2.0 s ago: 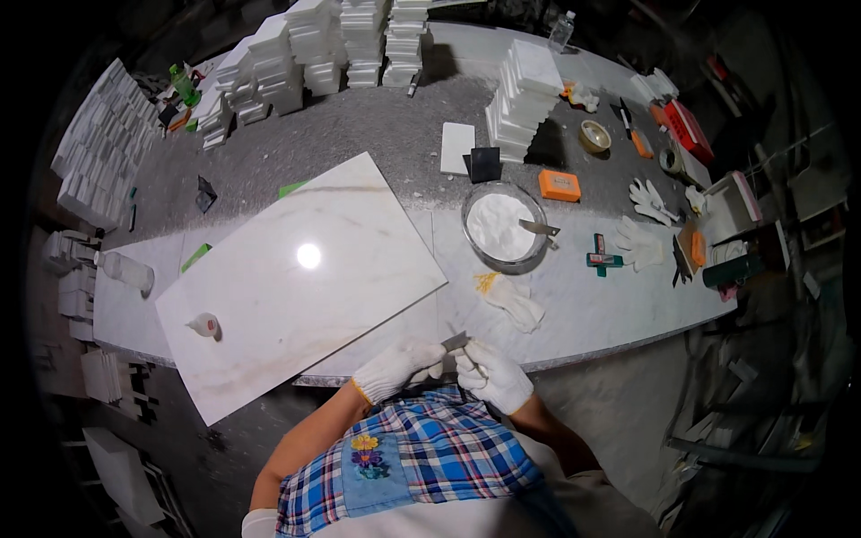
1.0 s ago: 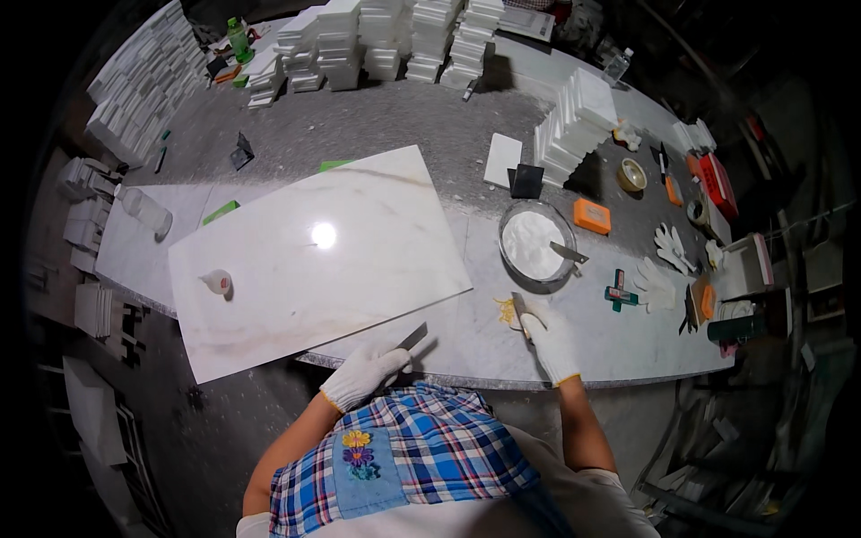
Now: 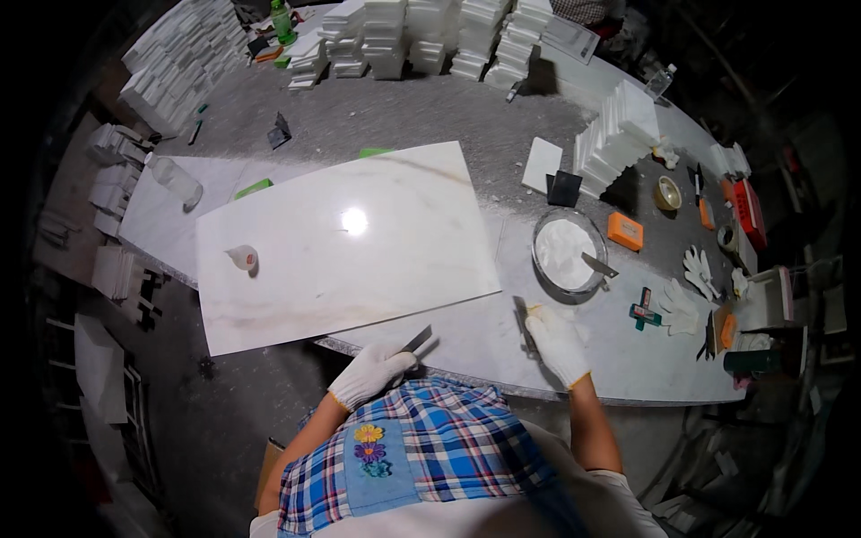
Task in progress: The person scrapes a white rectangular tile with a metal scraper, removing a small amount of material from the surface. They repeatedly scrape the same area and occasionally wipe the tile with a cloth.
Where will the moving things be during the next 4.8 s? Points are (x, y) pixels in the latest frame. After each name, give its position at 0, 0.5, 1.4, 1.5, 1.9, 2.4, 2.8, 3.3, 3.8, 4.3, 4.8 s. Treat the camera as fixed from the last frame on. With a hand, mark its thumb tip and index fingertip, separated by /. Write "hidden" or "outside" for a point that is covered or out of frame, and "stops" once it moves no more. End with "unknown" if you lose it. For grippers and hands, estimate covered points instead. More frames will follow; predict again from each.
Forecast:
metal scraper blade: (418, 339) (420, 340) (419, 341) (420, 336) (431, 310) (423, 302) (390, 290) (436, 324) (405, 302) (419, 313) (412, 303)
powder-stained metal blade: (600, 266) (593, 261) (563, 263) (551, 275) (450, 287) (434, 309) (438, 319) (426, 305) (431, 321) (420, 295) (423, 323)
left hand: (412, 357)/(411, 371) (415, 357)/(415, 370) (414, 356)/(415, 371) (416, 352)/(417, 369) (425, 329)/(427, 350) (411, 317)/(413, 343) (386, 308)/(382, 334) (420, 332)/(415, 355) (391, 317)/(386, 342) (415, 324)/(403, 338) (411, 326)/(414, 342)
right hand: (531, 322)/(527, 324) (597, 267)/(603, 253) (567, 279)/(561, 275) (546, 285)/(540, 281) (467, 307)/(465, 299) (450, 326)/(446, 319) (454, 332)/(449, 328) (436, 338)/(425, 332) (442, 339)/(432, 331) (427, 321)/(429, 333) (436, 330)/(437, 321)

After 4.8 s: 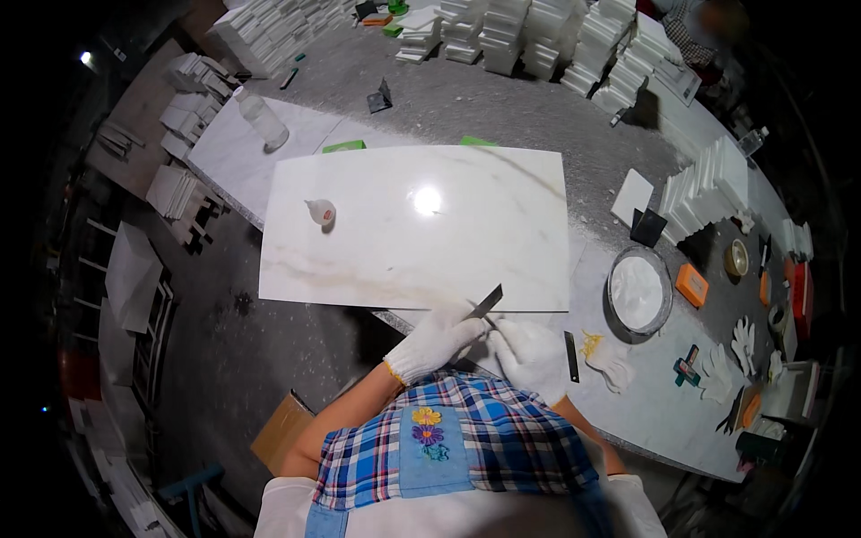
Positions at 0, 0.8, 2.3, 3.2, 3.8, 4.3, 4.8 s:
metal scraper blade: (487, 301) (492, 318) (444, 338) (487, 289) (476, 273) stops
powder-stained metal blade: (490, 323) (494, 299) (633, 321) stops
left hand: (480, 324)/(477, 339) (482, 326)/(475, 351) (439, 317)/(440, 326) (438, 321)/(443, 339) (447, 316)/(446, 327) (446, 307)/(447, 325) (447, 308)/(447, 328)
right hand: (501, 333)/(503, 325) (512, 318)/(503, 334) (456, 348)/(458, 358) (503, 304)/(503, 291) (488, 288)/(485, 266) stops

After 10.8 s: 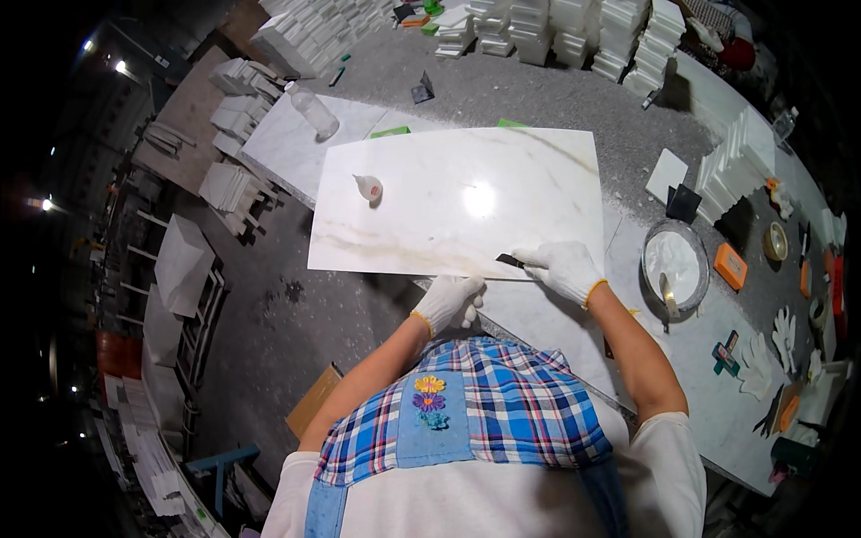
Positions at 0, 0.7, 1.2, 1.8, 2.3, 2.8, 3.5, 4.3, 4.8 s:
metal scraper blade: (510, 261) (520, 248) (517, 250) (518, 249) (515, 251) (514, 254) (514, 255) (496, 297) (527, 245)
right hand: (531, 267)/(520, 254) (536, 258)/(526, 242) (533, 255)/(527, 246) (534, 257)/(525, 245) (531, 258)/(524, 247) (532, 260)/(526, 251) (531, 261)/(526, 248) (506, 316)/(507, 277) (537, 262)/(535, 242)

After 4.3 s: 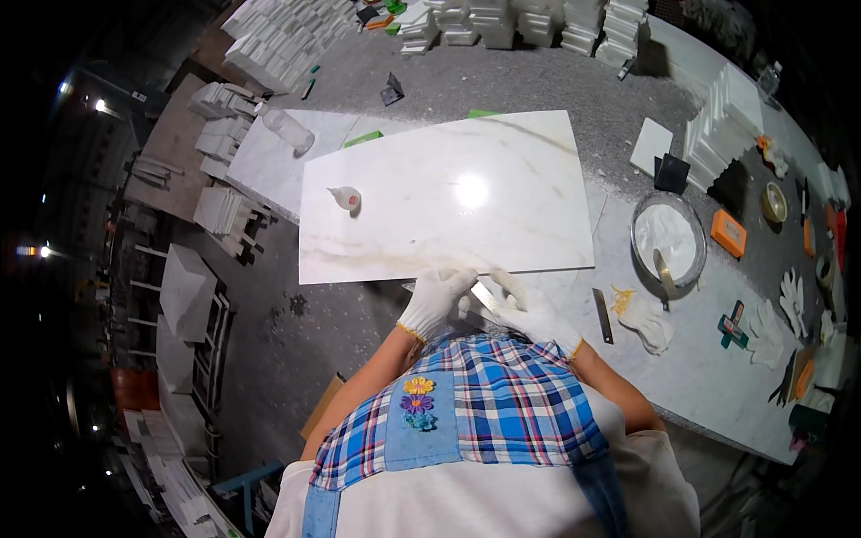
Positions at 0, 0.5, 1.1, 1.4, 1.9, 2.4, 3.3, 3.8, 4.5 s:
metal scraper blade: (484, 293) (511, 236) (506, 239) (513, 237) (508, 233) (506, 232) (560, 210) (496, 279) (515, 236)
left hand: (470, 272)/(471, 287) (470, 271)/(472, 292) (474, 276)/(477, 296) (474, 276)/(477, 298) (475, 276)/(478, 297) (476, 278)/(480, 298) (550, 335)/(556, 311) (507, 287)/(511, 297) (473, 289)/(465, 268)
right hand: (497, 311)/(494, 271) (522, 253)/(519, 232) (522, 251)/(517, 238) (529, 251)/(520, 232) (524, 244)/(515, 229) (525, 246)/(516, 229) (563, 240)/(568, 207) (510, 312)/(509, 273) (528, 253)/(524, 231)

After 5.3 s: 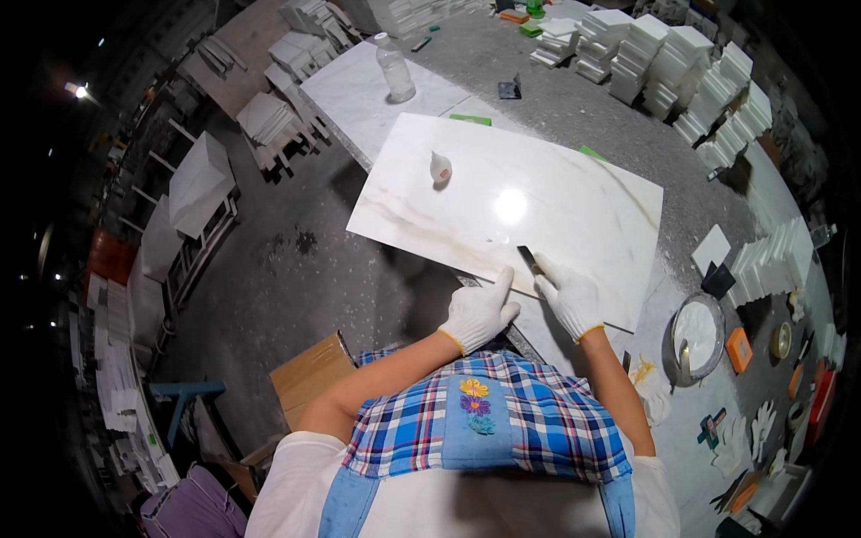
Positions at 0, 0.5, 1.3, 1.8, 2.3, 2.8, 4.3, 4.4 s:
metal scraper blade: (529, 260) (572, 227) (518, 242) (516, 240) (517, 245) (520, 243) (508, 234) (506, 237)
left hand: (514, 307)/(506, 271) (548, 334)/(554, 279) (502, 296)/(482, 251) stops
right hand: (540, 280)/(539, 257) (570, 251)/(581, 229) (527, 259)/(526, 240) (526, 256)/(525, 240) (527, 259)/(525, 248) (533, 259)/(528, 241) (522, 246)/(515, 230) (522, 246)/(514, 231)

